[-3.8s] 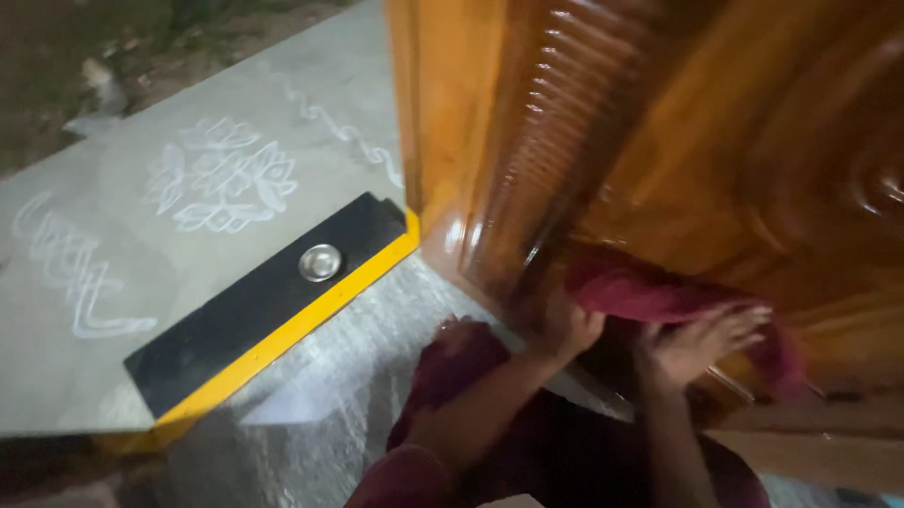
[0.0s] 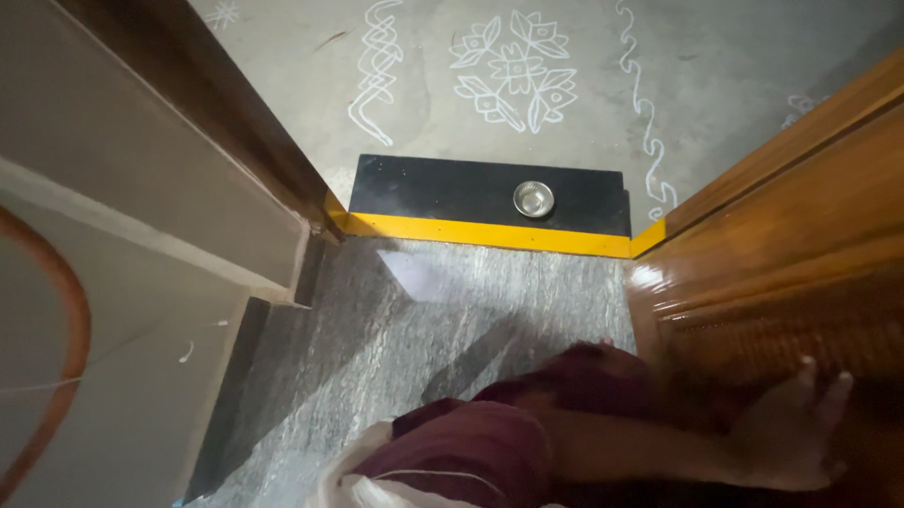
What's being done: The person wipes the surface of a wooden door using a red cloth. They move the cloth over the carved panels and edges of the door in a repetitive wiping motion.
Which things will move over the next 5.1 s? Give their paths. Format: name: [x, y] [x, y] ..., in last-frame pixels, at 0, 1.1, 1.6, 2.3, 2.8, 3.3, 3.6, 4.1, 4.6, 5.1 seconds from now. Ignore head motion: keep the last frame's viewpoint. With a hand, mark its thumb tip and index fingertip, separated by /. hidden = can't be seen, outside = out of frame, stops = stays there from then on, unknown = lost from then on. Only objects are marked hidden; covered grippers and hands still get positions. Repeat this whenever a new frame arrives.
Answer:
left hand: [843, 467]/[836, 381] [847, 505]/[867, 469] [765, 491]/[758, 478] [742, 495]/[775, 456] [866, 469]/[892, 462] outside outside outside outside unknown

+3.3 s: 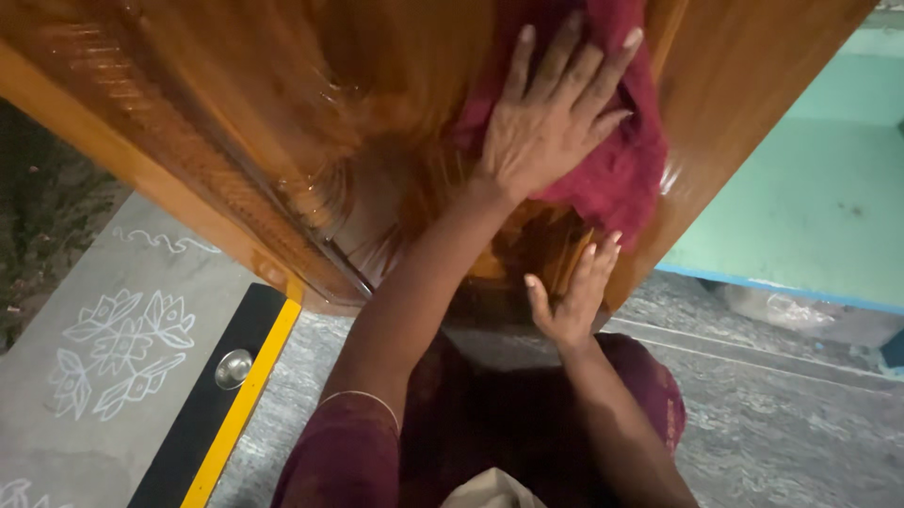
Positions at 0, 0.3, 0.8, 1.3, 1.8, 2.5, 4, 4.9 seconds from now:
dark red cloth: [586, 120] [572, 156] [564, 232] [536, 185] [750, 37] [599, 215] [524, 219] [535, 148]
left hand: [624, 118]/[626, 46] [604, 165]/[599, 106] [541, 243]/[541, 208] [573, 188]/[548, 132] [811, 33]/outside [593, 230]/[616, 201] [512, 229]/[501, 191] [439, 251]/[401, 205]
right hand: [528, 275]/[594, 244] [533, 268]/[595, 236] [553, 260]/[558, 245] [550, 267]/[573, 240] [607, 260]/[661, 238] [584, 258]/[591, 250] [512, 251]/[558, 226] [501, 134]/[570, 97]

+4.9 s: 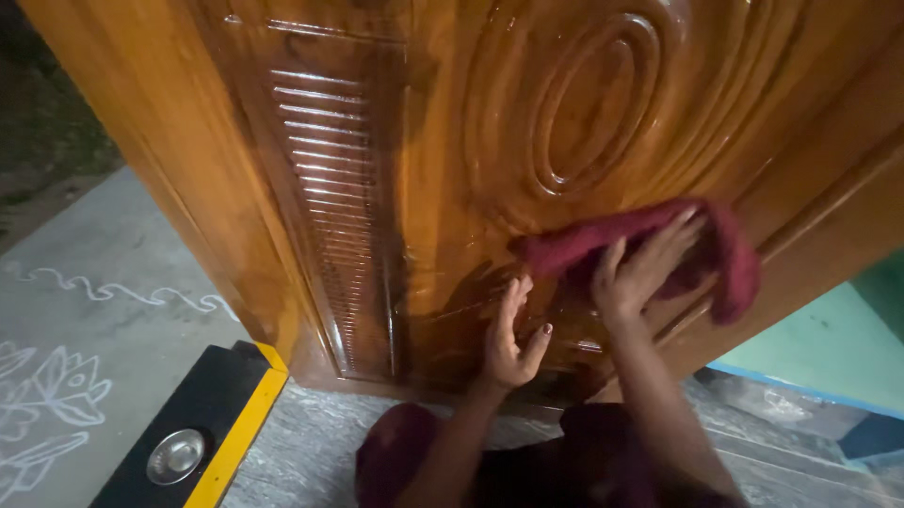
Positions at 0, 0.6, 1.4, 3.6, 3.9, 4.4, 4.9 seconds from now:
dark red cloth: [650, 247] [596, 200] [673, 152] hidden [452, 140] [471, 218] [395, 61]
left hand: [547, 328]/[513, 281] [513, 313]/[477, 268] [510, 319]/[476, 276] [434, 300]/[398, 279] [441, 307]/[399, 281] [448, 321]/[410, 290] [431, 311]/[391, 284]
right hand: [616, 231]/[690, 212] [544, 185]/[622, 154] [603, 168]/[677, 94] unknown

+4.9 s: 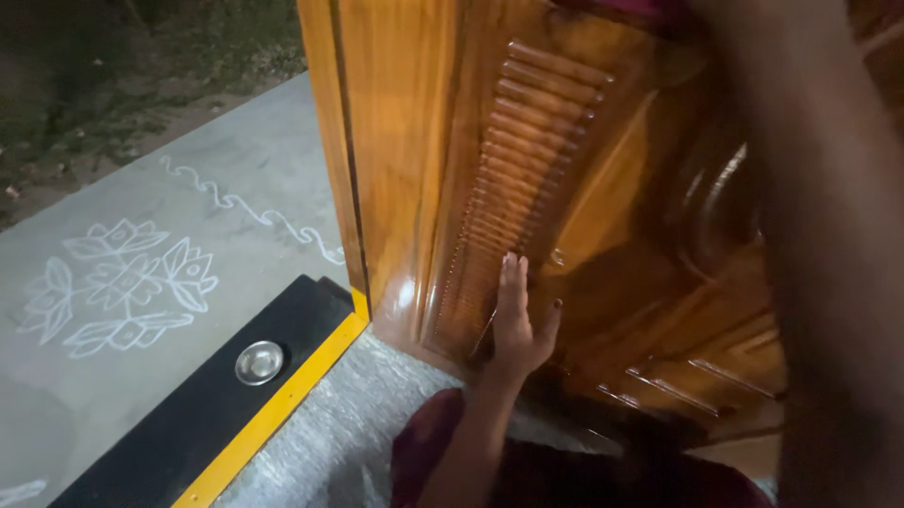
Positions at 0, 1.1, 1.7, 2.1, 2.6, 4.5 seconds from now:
dark red cloth: [643, 7] [576, 214] [484, 179] [495, 270] [724, 121] [698, 253]
left hand: [555, 300]/[519, 258] [497, 282]/[457, 256] [467, 286]/[448, 269] [469, 277]/[437, 271] [509, 280]/[469, 268] [530, 292]/[500, 265]
right hand: [598, 20]/outside [519, 233]/[552, 179] [420, 195]/[421, 139] [482, 296]/[490, 269] [607, 158]/[671, 100] [709, 244]/[683, 209]

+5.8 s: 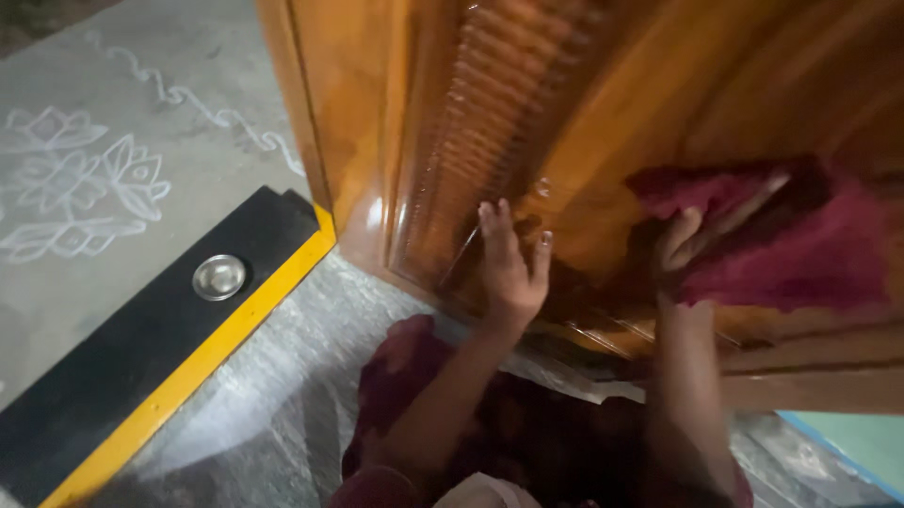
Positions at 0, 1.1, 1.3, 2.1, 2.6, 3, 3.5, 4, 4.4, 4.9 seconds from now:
dark red cloth: [770, 237] [598, 159] [643, 60] [472, 237] [868, 122] outside [671, 272] [845, 294] outside [860, 366]
left hand: [546, 236]/[500, 202] [500, 242]/[468, 212] [499, 246]/[467, 214] [428, 222]/[404, 210] [507, 231]/[477, 199] [585, 263]/[554, 210] [596, 283]/[569, 232] [630, 324]/[617, 270] [626, 312]/[608, 263] [612, 304]/[602, 260]
right hand: [697, 207]/[776, 178] [640, 140]/[587, 97] [595, 36]/outside [454, 259]/[459, 231] [740, 131]/[784, 95] [799, 89]/outside [605, 245]/[658, 218] [758, 277]/[833, 244] outside [824, 325]/outside

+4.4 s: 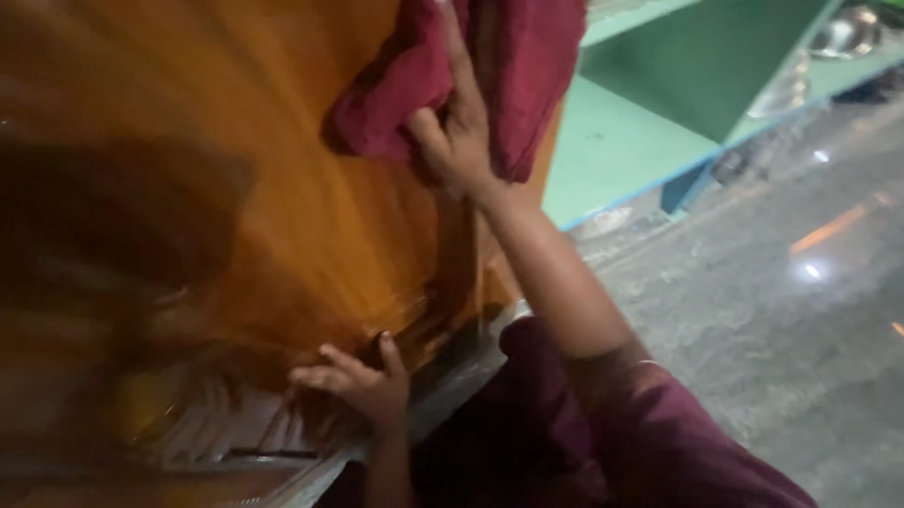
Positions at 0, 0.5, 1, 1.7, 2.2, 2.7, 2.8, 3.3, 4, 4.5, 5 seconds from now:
dark red cloth: [466, 78] [495, 208] [435, 292] [385, 291] [365, 208] [386, 287] [382, 298] [357, 304] [412, 238] [394, 313] [374, 154]
left hand: [386, 337]/[319, 347] [372, 346]/[306, 359] [414, 338]/[363, 324] [329, 313]/[302, 304] [402, 174]/[363, 136] [412, 281]/[385, 255] [404, 288]/[376, 270] [375, 303]/[314, 296] [451, 233]/[415, 200] [416, 308]/[391, 292] [418, 121]/[346, 68]
right hand: [401, 100]/[440, 11] [452, 214]/[500, 164] [402, 321]/[428, 266] [400, 324]/[411, 301] [410, 310]/[420, 270] [419, 321]/[419, 294] [416, 323]/[414, 296] [411, 331]/[415, 312] [456, 281]/[465, 268] [433, 306]/[439, 299] [450, 275]/[447, 244]

